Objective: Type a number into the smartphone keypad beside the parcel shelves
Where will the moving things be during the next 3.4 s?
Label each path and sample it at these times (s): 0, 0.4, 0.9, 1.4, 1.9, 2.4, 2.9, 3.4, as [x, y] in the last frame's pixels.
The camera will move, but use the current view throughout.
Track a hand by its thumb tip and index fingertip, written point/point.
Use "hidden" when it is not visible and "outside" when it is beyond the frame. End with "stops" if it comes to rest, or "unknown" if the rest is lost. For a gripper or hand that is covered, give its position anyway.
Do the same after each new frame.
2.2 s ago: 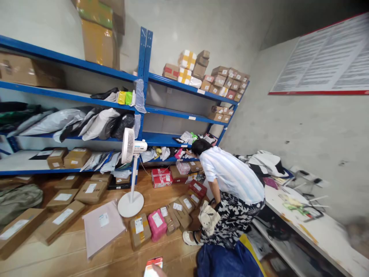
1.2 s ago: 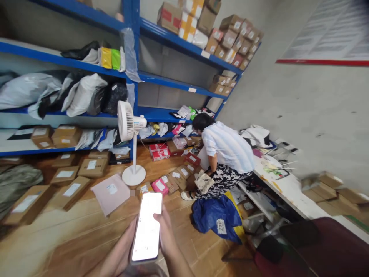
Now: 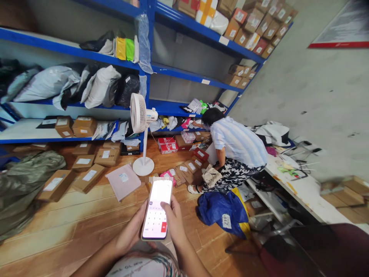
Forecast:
smartphone: [157, 209] [157, 209] [156, 210] [154, 211] [154, 213] [155, 216] [157, 211] [155, 212]
left hand: [150, 205]/[153, 195] [148, 204]/[152, 195] [147, 205]/[150, 194] [145, 211]/[145, 197] [146, 215]/[144, 198] [149, 217]/[149, 198] [150, 205]/[156, 197] [152, 215]/[152, 197]
right hand: [161, 202]/[160, 196] [163, 204]/[160, 196] [161, 201]/[157, 198] [161, 207]/[157, 199] [161, 210]/[157, 199] [164, 211]/[159, 201] [167, 217]/[160, 206] [166, 217]/[160, 204]

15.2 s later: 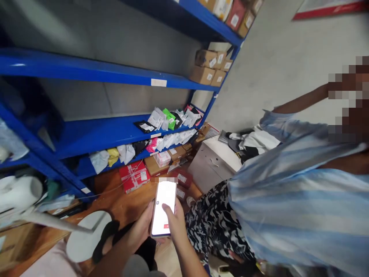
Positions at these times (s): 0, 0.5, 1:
smartphone: [164, 207] outside hidden
left hand: [155, 201]/[165, 198] outside/[133, 264] unknown
right hand: [165, 204]/[166, 195] outside unknown

